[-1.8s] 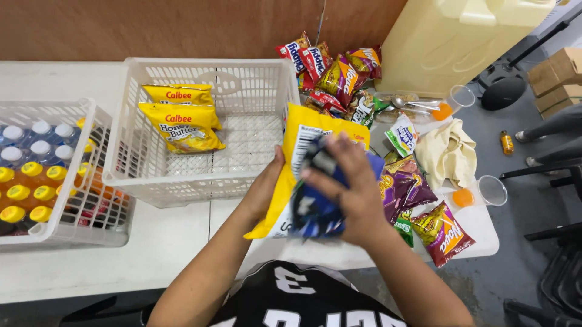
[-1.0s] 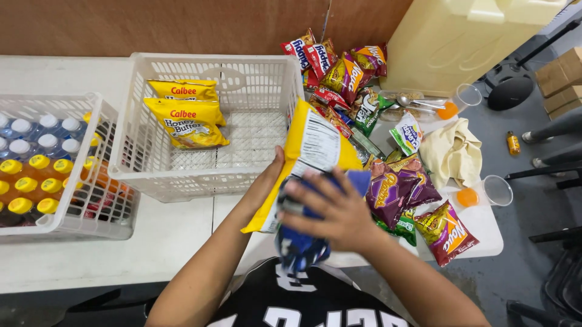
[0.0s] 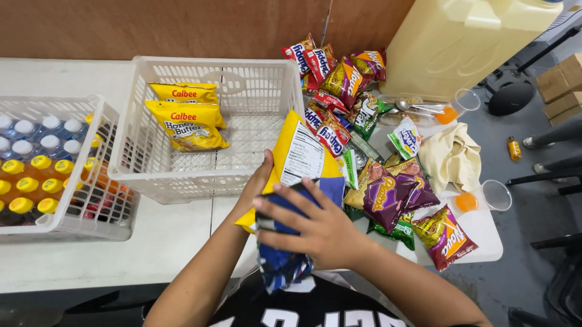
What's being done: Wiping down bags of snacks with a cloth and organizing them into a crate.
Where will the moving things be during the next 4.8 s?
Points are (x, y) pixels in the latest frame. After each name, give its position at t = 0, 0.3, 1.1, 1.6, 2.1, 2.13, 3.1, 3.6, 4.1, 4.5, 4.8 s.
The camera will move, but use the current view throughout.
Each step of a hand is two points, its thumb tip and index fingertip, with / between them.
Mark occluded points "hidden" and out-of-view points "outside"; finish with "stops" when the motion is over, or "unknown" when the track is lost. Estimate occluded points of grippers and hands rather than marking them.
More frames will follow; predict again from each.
yellow Calbee Honey Butter chip bag: (296, 170) (300, 190) (289, 170) (296, 172) (289, 159) (288, 158) (272, 128) (273, 131) (302, 154) (298, 159) (293, 167)
blue patterned cloth: (291, 232) (329, 166) (313, 235) (368, 178) (362, 180) (365, 180) (290, 198) (294, 197) (256, 191) (298, 156) (306, 153)
left hand: (273, 147)/(291, 155) (286, 149)/(297, 160) (270, 143)/(290, 152) (250, 136)/(271, 147) (274, 178)/(259, 153) (279, 176)/(263, 151) (276, 152)/(256, 139) (281, 155)/(259, 139) (275, 161)/(272, 137) (308, 187)/(287, 162) (308, 187)/(288, 164)
right hand: (276, 247)/(252, 230) (312, 197)/(300, 154) (306, 245)/(281, 224) (379, 164)/(360, 155) (332, 189)/(339, 165) (335, 184)/(343, 162) (277, 202)/(272, 183) (272, 220)/(282, 175) (254, 174)/(263, 126) (278, 172)/(273, 131) (282, 161)/(280, 128)

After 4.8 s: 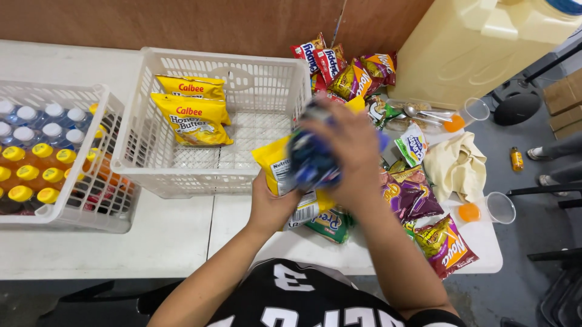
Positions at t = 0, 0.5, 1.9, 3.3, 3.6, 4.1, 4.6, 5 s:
yellow Calbee Honey Butter chip bag: (302, 165) (308, 153) (286, 122) (318, 130) (296, 144) (295, 167) (297, 170) (294, 187)
blue patterned cloth: (320, 153) (315, 170) (317, 193) (354, 203) (328, 222) (303, 218) (303, 199) (318, 168)
left hand: (317, 186)/(298, 162) (295, 173)/(296, 161) (294, 149)/(268, 133) (281, 131)/(258, 116) (264, 146)/(285, 132) (257, 149)/(280, 142) (265, 155)/(285, 152) (274, 157)/(294, 158)
right hand: (295, 159)/(296, 125) (295, 171)/(291, 148) (295, 209)/(298, 178) (340, 193)/(350, 172) (324, 219)/(315, 209) (286, 231)/(276, 210) (286, 227)/(271, 207) (293, 189)/(296, 146)

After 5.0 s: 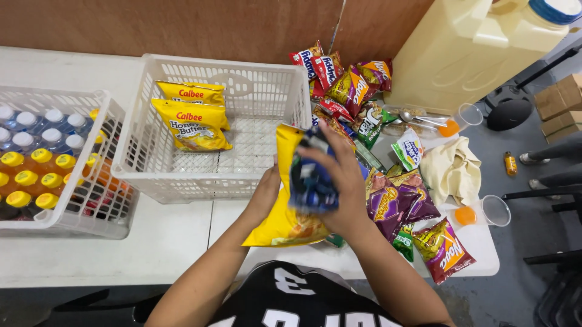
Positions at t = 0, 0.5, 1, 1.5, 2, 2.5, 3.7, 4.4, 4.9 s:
yellow Calbee Honey Butter chip bag: (291, 193) (293, 198) (299, 198) (297, 191) (303, 174) (294, 174) (295, 173) (296, 191) (284, 177)
blue patterned cloth: (315, 174) (329, 166) (347, 173) (321, 201) (315, 214) (322, 208) (315, 205) (314, 156) (321, 181)
left hand: (271, 163)/(291, 163) (262, 164)/(288, 171) (258, 161)/(281, 165) (273, 154)/(296, 158) (269, 150)/(286, 149) (269, 143)/(285, 143) (274, 159)/(296, 167) (273, 159)/(290, 160) (256, 153)/(275, 149)
right hand: (290, 196)/(293, 153) (310, 173)/(311, 146) (330, 176)/(332, 153) (303, 214)/(289, 192) (304, 228)/(285, 208) (304, 226)/(301, 194) (293, 224)/(296, 188) (295, 173)/(297, 132) (296, 196)/(303, 162)

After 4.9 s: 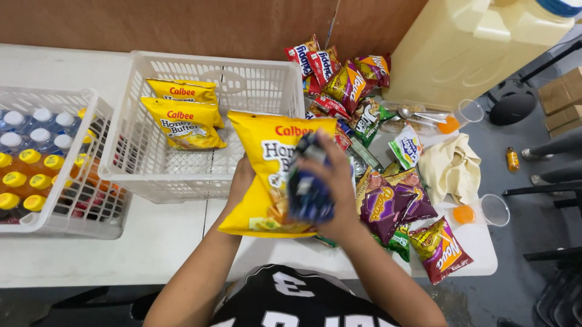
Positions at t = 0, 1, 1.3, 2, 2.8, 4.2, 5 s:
yellow Calbee Honey Butter chip bag: (277, 175) (287, 164) (294, 181) (311, 187) (341, 179) (388, 168) (364, 166)
blue patterned cloth: (311, 182) (298, 214) (336, 147) (347, 174) (404, 160) (379, 188) (426, 157)
left hand: (249, 151)/(269, 147) (251, 154)/(273, 155) (254, 150)/(278, 155) (291, 152)/(316, 173) (308, 154)/(318, 151) (366, 181)/(358, 153) (357, 186)/(332, 154)
right hand: (286, 196)/(292, 162) (288, 221)/(268, 208) (319, 157)/(322, 128) (327, 206)/(317, 168) (402, 154)/(386, 151) (373, 190)/(360, 176) (422, 154)/(413, 147)

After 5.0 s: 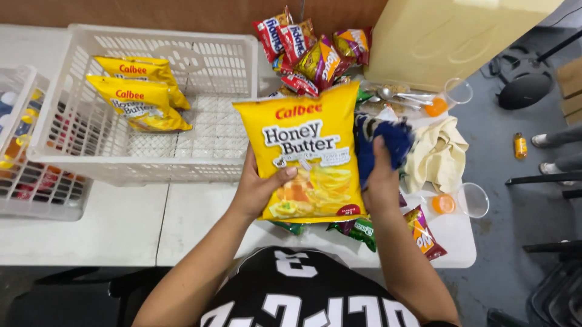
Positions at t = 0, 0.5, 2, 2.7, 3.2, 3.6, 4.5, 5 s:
yellow Calbee Honey Butter chip bag: (305, 154) (317, 163) (285, 156) (285, 153) (280, 179) (284, 179) (247, 165) (180, 126)
blue patterned cloth: (382, 147) (364, 190) (297, 227) (304, 208) (308, 178) (314, 185) (349, 188) (226, 194)
left hand: (294, 175)/(273, 140) (320, 182)/(292, 126) (249, 145)/(282, 135) (258, 146)/(292, 149) (256, 143)/(291, 149) (269, 145)/(290, 151) (199, 150)/(231, 135) (110, 166)/(123, 104)
right hand: (375, 143)/(372, 135) (326, 198)/(336, 170) (291, 235)/(270, 222) (297, 213)/(278, 201) (291, 207)/(284, 163) (307, 187)/(286, 174) (361, 172)/(336, 153) (204, 183)/(221, 144)

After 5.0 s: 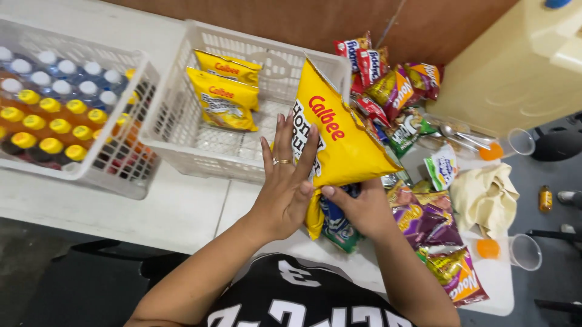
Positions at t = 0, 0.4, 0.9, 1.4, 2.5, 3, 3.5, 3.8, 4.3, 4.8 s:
yellow Calbee Honey Butter chip bag: (332, 145) (265, 100) (240, 91) (226, 112) (228, 118) (225, 111) (231, 109) (231, 111) (224, 106) (227, 111)
blue patterned cloth: (338, 211) (318, 165) (276, 144) (271, 140) (255, 161) (243, 152) (239, 152) (242, 158) (255, 155) (269, 161)
left hand: (309, 183)/(318, 125) (223, 132)/(191, 36) (222, 105)/(197, 38) (199, 104)/(197, 76) (197, 100)/(200, 93) (200, 99)/(202, 97) (201, 98)/(203, 93) (200, 95)/(202, 91) (198, 96)/(204, 90) (210, 108)/(219, 93)
right hand: (321, 198)/(335, 162) (302, 121)/(300, 98) (262, 126)/(274, 120) (262, 125)/(252, 104) (225, 156)/(231, 146) (221, 146)/(219, 138) (222, 136)/(217, 138) (218, 141)/(220, 135) (255, 162)/(247, 147) (269, 172)/(260, 155)

